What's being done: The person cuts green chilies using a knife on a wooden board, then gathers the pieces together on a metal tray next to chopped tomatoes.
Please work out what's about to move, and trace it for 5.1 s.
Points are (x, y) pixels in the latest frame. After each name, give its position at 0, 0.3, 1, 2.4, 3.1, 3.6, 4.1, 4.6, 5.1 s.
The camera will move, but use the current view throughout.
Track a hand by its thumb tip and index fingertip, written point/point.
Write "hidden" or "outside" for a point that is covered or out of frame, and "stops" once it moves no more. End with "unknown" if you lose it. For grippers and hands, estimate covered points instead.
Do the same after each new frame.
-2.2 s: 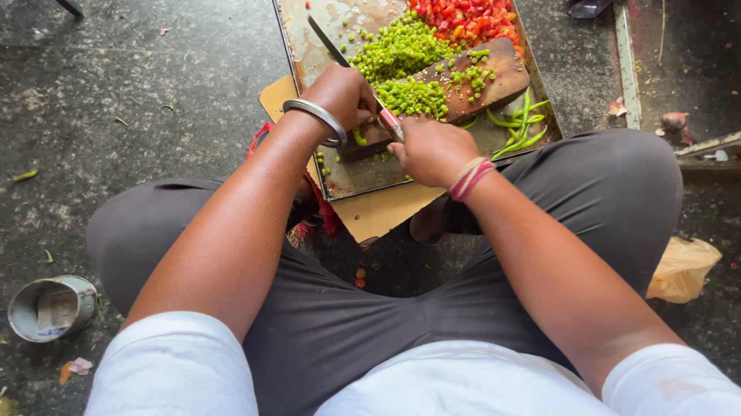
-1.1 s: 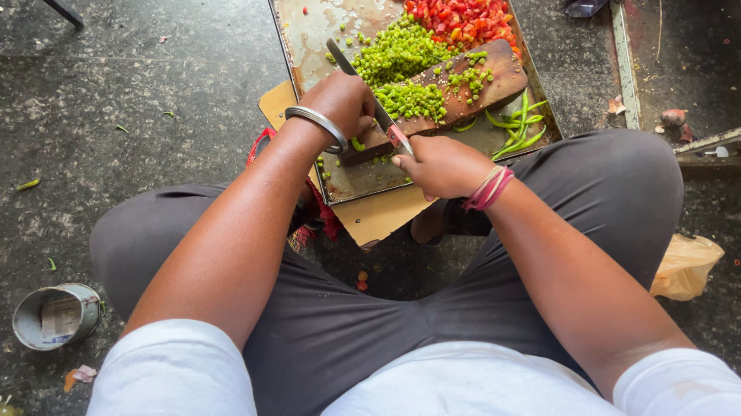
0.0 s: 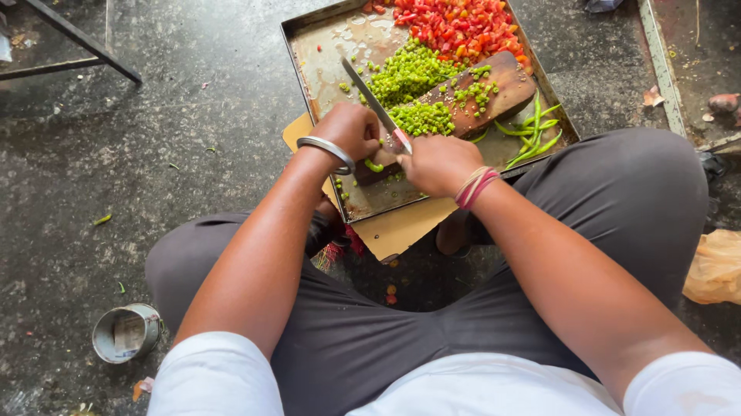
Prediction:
knife with red handle: (383, 116) (397, 93) (378, 127) (369, 121) (370, 126) (377, 134) (380, 133) (366, 122) (360, 117)
short green chili: (374, 166) (374, 166) (384, 155) (379, 148) (375, 149) (375, 144) (381, 150) (378, 150) hidden
right hand: (403, 160)/(419, 157) (418, 143)/(435, 149) (407, 186)/(418, 173) (394, 178)/(413, 171) (387, 180)/(409, 176) (406, 189)/(424, 193) (400, 172)/(422, 187) (388, 171)/(408, 163) (388, 172)/(409, 165)

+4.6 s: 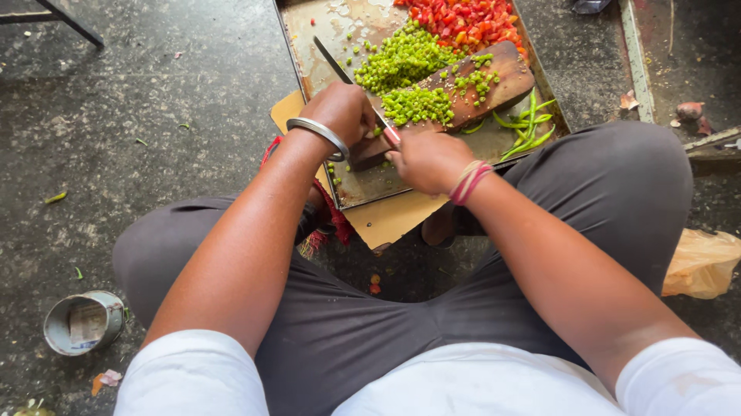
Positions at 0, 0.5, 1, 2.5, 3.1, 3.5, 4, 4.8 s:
knife with red handle: (366, 102) (359, 96) (360, 94) (371, 106) (472, 58) (484, 68) (475, 54) (398, 105)
left hand: (360, 126)/(373, 126) (362, 129)/(371, 127) (359, 123)/(369, 126) (321, 121)/(307, 101) (449, 122)/(447, 121) (469, 149)/(463, 147) (459, 133)/(463, 123) (384, 139)/(381, 128)
right hand: (388, 153)/(408, 146) (387, 155)/(408, 148) (388, 156)/(409, 151) (400, 144)/(418, 146) (506, 90)/(518, 99) (519, 100)/(530, 109) (512, 101)/(527, 102) (431, 145)/(440, 135)

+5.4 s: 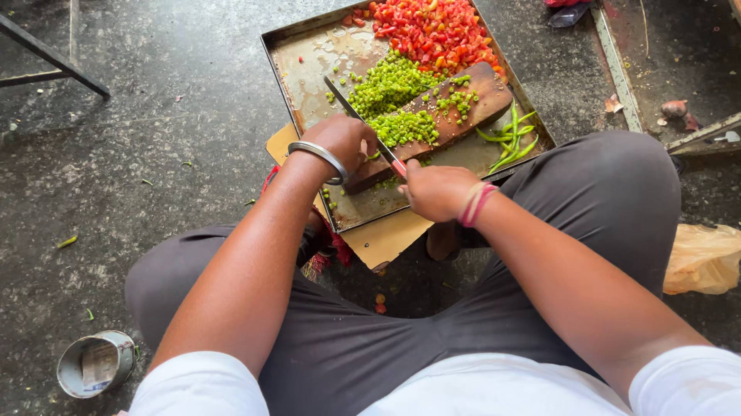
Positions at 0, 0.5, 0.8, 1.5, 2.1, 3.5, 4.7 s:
knife with red handle: (374, 138) (376, 142) (363, 132) (379, 140) (373, 144) (342, 117) (353, 130)
right hand: (400, 189)/(418, 179) (404, 193)/(422, 181) (387, 181)/(402, 159) (408, 188)/(421, 173) (399, 204)/(414, 190) (378, 185)/(395, 172) (376, 183)/(393, 169)

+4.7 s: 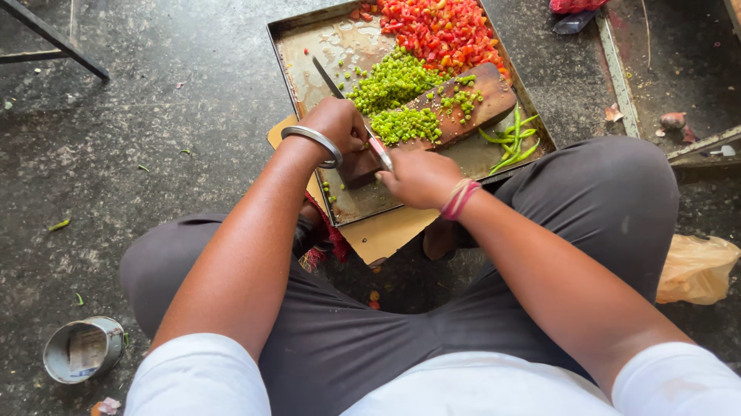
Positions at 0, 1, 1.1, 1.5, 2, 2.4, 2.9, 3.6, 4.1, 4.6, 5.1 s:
knife with red handle: (358, 121) (349, 115) (353, 121) (371, 125) (380, 110) (504, 89) (473, 97) (429, 44) (393, 70) (385, 88) (365, 130)
small bunch of green chilies: (513, 140) (513, 140) (513, 140) (513, 140) (513, 140) (498, 140) (469, 134) (402, 122) (361, 148) stops
long green chili: hidden hidden hidden hidden hidden hidden hidden (421, 111) (399, 139) (386, 137) (386, 137)
curved green chili: hidden hidden hidden hidden hidden hidden hidden hidden (407, 167) (392, 197) (392, 197)
left hand: (357, 145)/(362, 139) (354, 146)/(359, 141) (352, 146)/(357, 141) (313, 126)/(307, 114) (388, 103)/(372, 89) (468, 117)/(462, 112) (431, 119)/(424, 116) (388, 145)/(383, 137) (335, 155)/(331, 140) (346, 155)/(341, 145) (341, 156)/(347, 154)
right hand: (377, 175)/(394, 162) (375, 175)/(393, 165) (382, 172)/(400, 164) (397, 187)/(415, 183) (426, 154)/(434, 149) (512, 140)/(513, 127) (481, 146)/(496, 128) (419, 115)/(416, 108) (404, 129)/(428, 119) (414, 123)/(433, 127) (394, 187)/(410, 178)

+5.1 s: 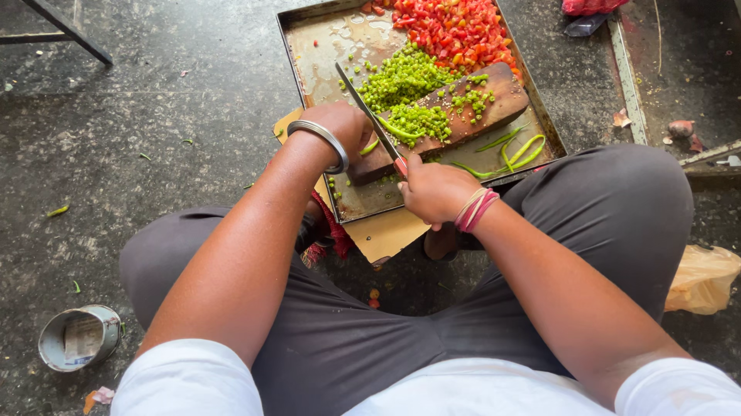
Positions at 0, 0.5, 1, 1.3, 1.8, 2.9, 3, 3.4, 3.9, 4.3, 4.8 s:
knife with red handle: (376, 125) (366, 119) (360, 116) (372, 125) (366, 120) (358, 115) (370, 126) (355, 112) (357, 111) stops
left hand: (350, 150)/(355, 149) (348, 157)/(364, 151) (356, 158)/(367, 151) (351, 152)/(368, 150) (350, 151)/(368, 149) (357, 158)/(370, 150) (354, 156)/(370, 146) stops
right hand: (404, 184)/(420, 175) (396, 177)/(411, 172) (380, 167)/(399, 154) (394, 185)/(414, 181) (389, 190)/(413, 184) (379, 177)/(389, 151) (391, 183)/(411, 169) (385, 179)/(404, 159) (384, 170)/(401, 154) (379, 173)/(399, 161) (382, 176)/(403, 161)

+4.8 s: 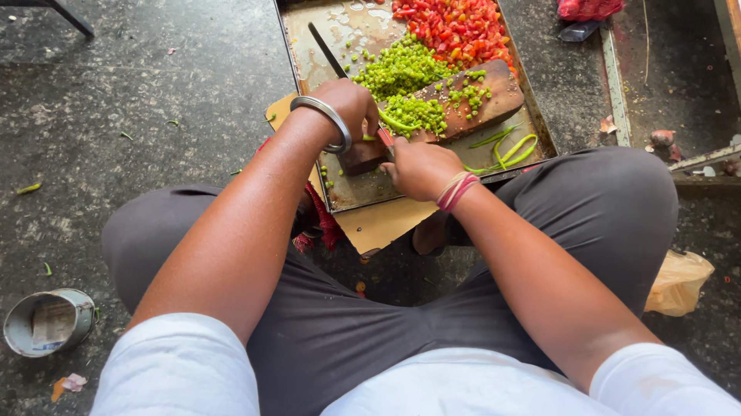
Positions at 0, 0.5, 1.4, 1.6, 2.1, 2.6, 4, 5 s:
knife with red handle: (358, 95) (361, 97) (365, 98) (374, 108) (367, 102) (377, 112) stops
left hand: (351, 134)/(371, 133) (355, 132)/(370, 130) (358, 131)/(371, 129) (357, 129)/(369, 127) (359, 129)/(369, 129) (367, 127)/(364, 122) (365, 125)/(369, 124) (360, 127)/(368, 125)
right hand: (384, 167)/(405, 153) (382, 166)/(396, 145) (382, 169)/(395, 137) (394, 168)/(415, 168) (385, 164)/(404, 149) (393, 167)/(417, 171) (397, 168)/(423, 179) (396, 163)/(420, 176)

